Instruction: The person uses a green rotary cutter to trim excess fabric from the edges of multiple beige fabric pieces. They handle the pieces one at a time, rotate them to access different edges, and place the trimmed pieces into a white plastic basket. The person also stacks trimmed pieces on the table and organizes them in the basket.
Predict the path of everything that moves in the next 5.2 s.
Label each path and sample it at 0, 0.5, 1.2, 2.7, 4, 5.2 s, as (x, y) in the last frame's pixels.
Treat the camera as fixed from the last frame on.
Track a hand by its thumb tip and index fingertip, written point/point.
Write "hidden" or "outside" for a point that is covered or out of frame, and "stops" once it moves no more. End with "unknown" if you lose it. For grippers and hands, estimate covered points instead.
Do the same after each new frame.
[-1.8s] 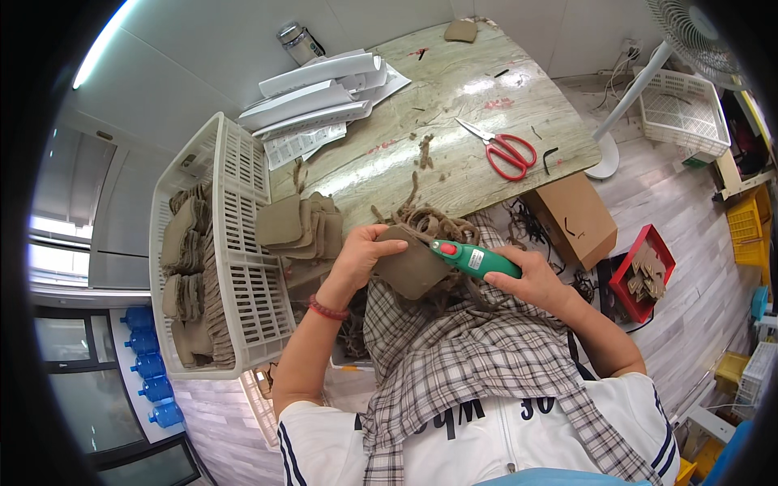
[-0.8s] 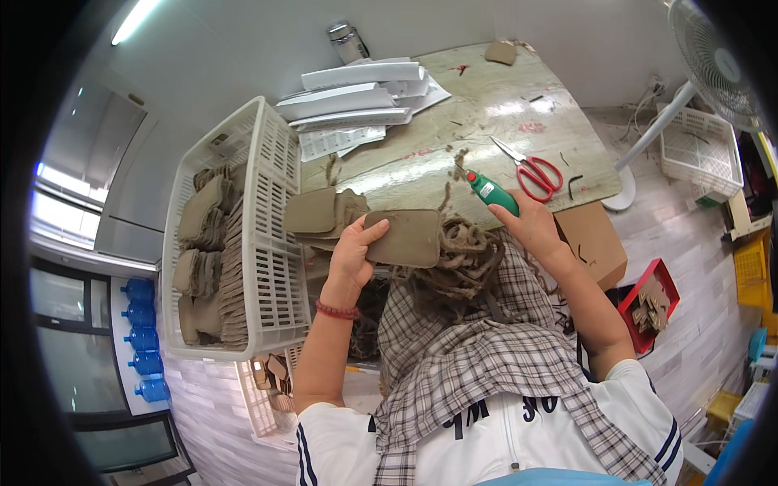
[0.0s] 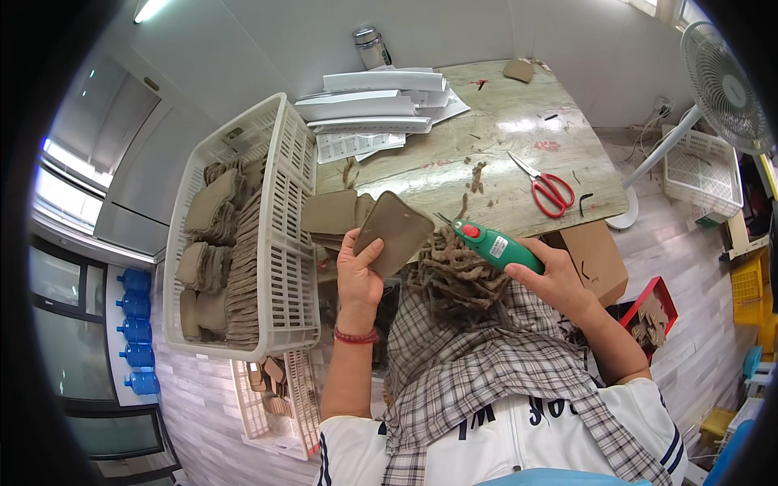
green electric rotary cutter: (498, 248) (499, 255) (515, 200) (502, 190) stops
single beige fabric piece: (394, 233) (408, 237) (372, 260) hidden hidden hidden
stack of trimmed beige fabric pieces: (332, 215) (332, 215) (332, 215) (376, 203) (386, 219) (391, 216)
left hand: (379, 240)/(366, 228) (394, 242)/(381, 231) (360, 250)/(355, 233) (388, 236)/(333, 204) (393, 252)/(345, 201) (403, 252)/(358, 194)
right hand: (508, 270)/(511, 248) (510, 277)/(513, 252) (516, 218)/(530, 198) (403, 228)/(395, 158) (411, 247)/(402, 173) (413, 252)/(409, 174)

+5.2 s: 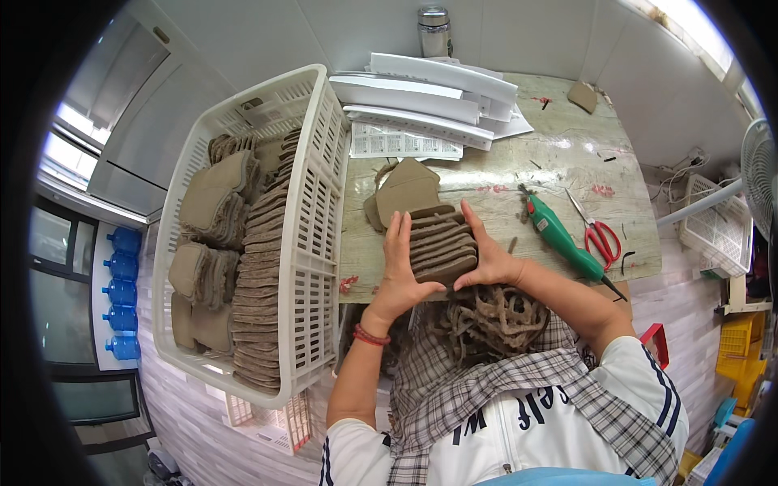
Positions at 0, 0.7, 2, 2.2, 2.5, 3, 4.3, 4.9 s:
stack of trimmed beige fabric pieces: (441, 247) (439, 261) (257, 79) (268, 98) (287, 110) (286, 118) hidden hidden
stack of pointed beige fabric pieces: (405, 192) (405, 192) (405, 192) (405, 192) (405, 192) (405, 192) (413, 210) (407, 235)
left hand: (446, 288)/(407, 215) (448, 287)/(429, 227) (321, 116)/(324, 115) (330, 123)/(328, 118) (322, 137)/(324, 136) (307, 137)/(304, 136) (327, 306)/(337, 270) (416, 247)/(395, 215)
right hand: (457, 288)/(467, 199) (472, 288)/(463, 213) (272, 76)/(285, 68) (281, 97)/(294, 86) (298, 113)/(302, 96) (316, 134)/(304, 106) (432, 222)/(404, 186) (433, 235)/(408, 218)

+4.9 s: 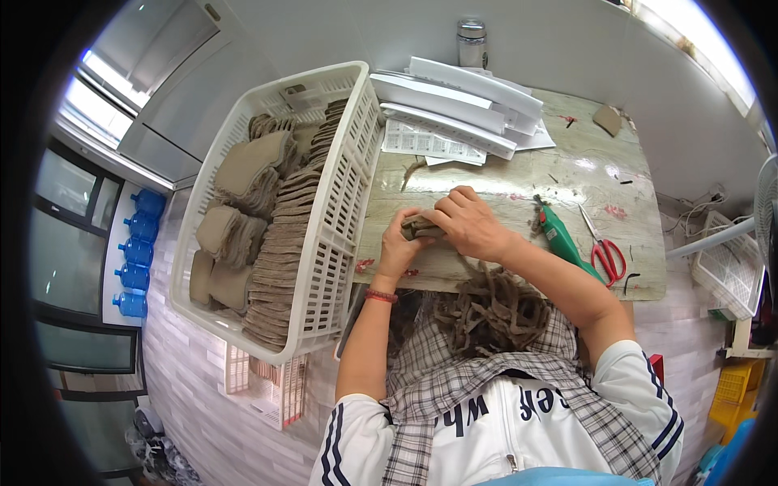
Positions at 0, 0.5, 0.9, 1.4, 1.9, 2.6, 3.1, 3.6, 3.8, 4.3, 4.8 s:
stack of pointed beige fabric pieces: (424, 226) (437, 222) (442, 225) (447, 235) (453, 240) (451, 233) (290, 111) (318, 143) (318, 147) (319, 141) (310, 138)
left hand: (432, 240)/(416, 208) (429, 242)/(412, 211) (440, 249)/(427, 218) (445, 251)/(439, 228) (449, 252)/(445, 230) (443, 274)/(432, 231) (259, 188)/(267, 182) (346, 190)/(341, 171) (345, 191)/(340, 174) (320, 163)/(327, 161) (328, 179)/(327, 170)
right hand: (448, 230)/(428, 211) (455, 238)/(461, 186) (448, 253)/(465, 182) (464, 251)/(461, 201) (476, 218)/(472, 204) (476, 240)/(469, 219) (311, 108)/(316, 91) (336, 132)/(335, 126) (335, 136)/(334, 131) stops

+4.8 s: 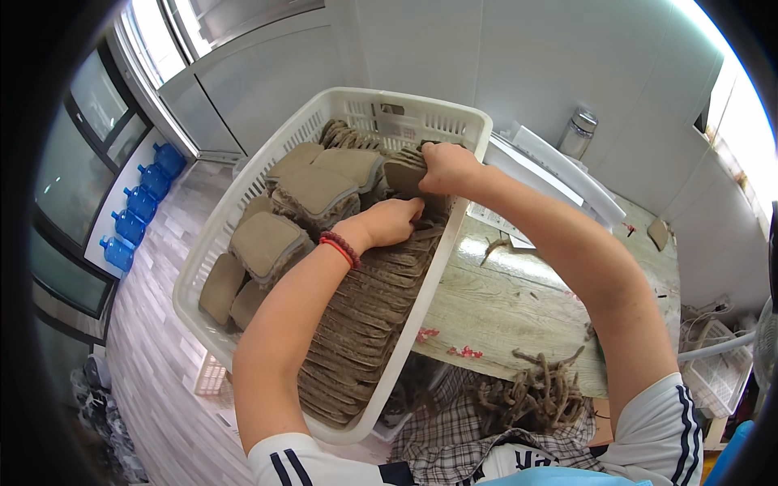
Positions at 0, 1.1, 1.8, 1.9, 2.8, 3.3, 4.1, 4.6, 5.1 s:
stack of pointed beige fabric pieces: (413, 176) (428, 187) (428, 187) (428, 187) (428, 187) (428, 187) hidden hidden hidden
small bunch of trimmed beige fabric pieces: hidden (416, 147) (422, 144) (423, 143) (425, 125) (411, 141) (414, 201) (417, 216) (416, 215)
left hand: (411, 228)/(412, 217) (420, 239)/(423, 235) (431, 238)/(420, 233) (434, 238)/(423, 234) (414, 213)/(413, 222) (406, 242)/(409, 244) (412, 246)/(410, 252) (419, 241)/(410, 247) (415, 237)/(412, 240)
right hand: (430, 181)/(432, 170) (436, 154)/(432, 140) (432, 151)/(432, 134) (439, 156)/(439, 150) (437, 134)/(437, 120) (416, 146)/(422, 140) (417, 202)/(420, 201) (421, 237)/(418, 220) (423, 233)/(424, 223)

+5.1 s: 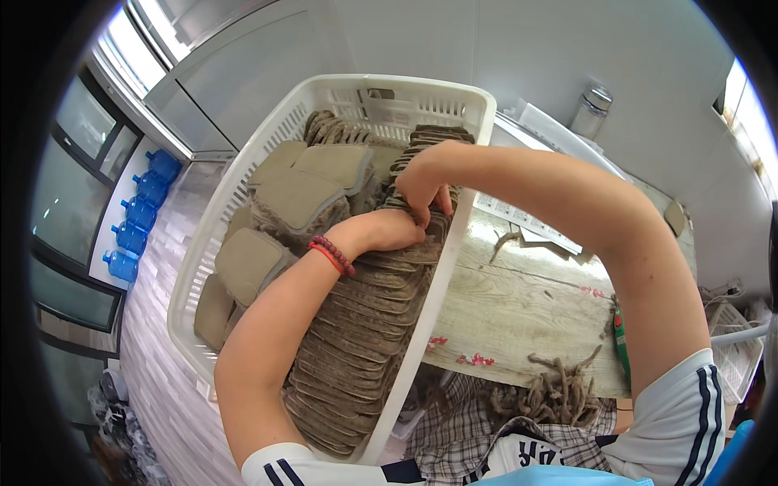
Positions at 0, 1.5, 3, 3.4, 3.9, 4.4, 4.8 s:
stack of untrimmed beige fabric pieces: (253, 264) (253, 264) (272, 260) (274, 259) (276, 260) (249, 268) (443, 375)
left hand: (416, 238)/(414, 241) (390, 202)/(384, 203) (240, 243)/(238, 256) (253, 230)/(252, 235) (262, 242)/(255, 240) (234, 242)/(232, 232) (394, 348)/(378, 295)
right hand: (425, 234)/(426, 220) (441, 205)/(434, 202) (599, 357)/(602, 348) (596, 357)/(600, 350) stops

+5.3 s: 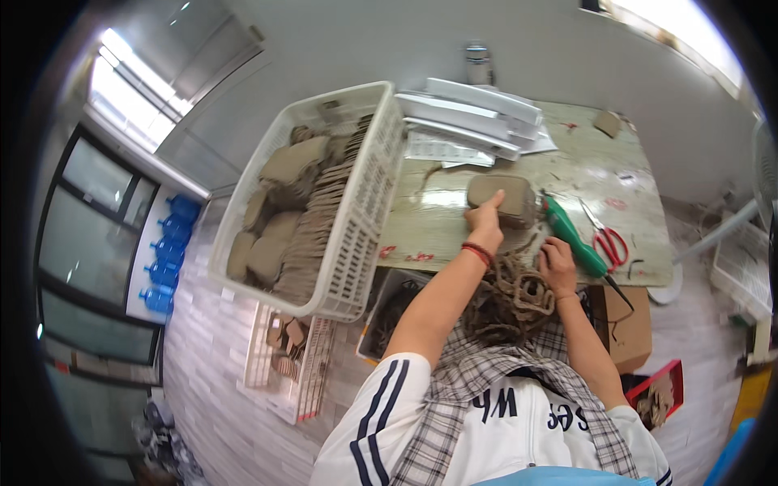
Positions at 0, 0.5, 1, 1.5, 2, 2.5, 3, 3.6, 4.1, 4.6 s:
stack of untrimmed beige fabric pieces: (282, 227) (282, 227) (282, 227) (290, 227) (287, 228) (290, 225) (282, 226) (275, 226) (250, 191) (467, 224)
left hand: (499, 191)/(474, 204) (295, 211)/(302, 204) (274, 219)/(271, 211) (291, 234)/(274, 226) (293, 238)/(276, 240) (290, 234)/(288, 237) (282, 229)/(279, 232) (274, 229)/(275, 212) (228, 200)/(233, 183) (442, 218)/(446, 214)

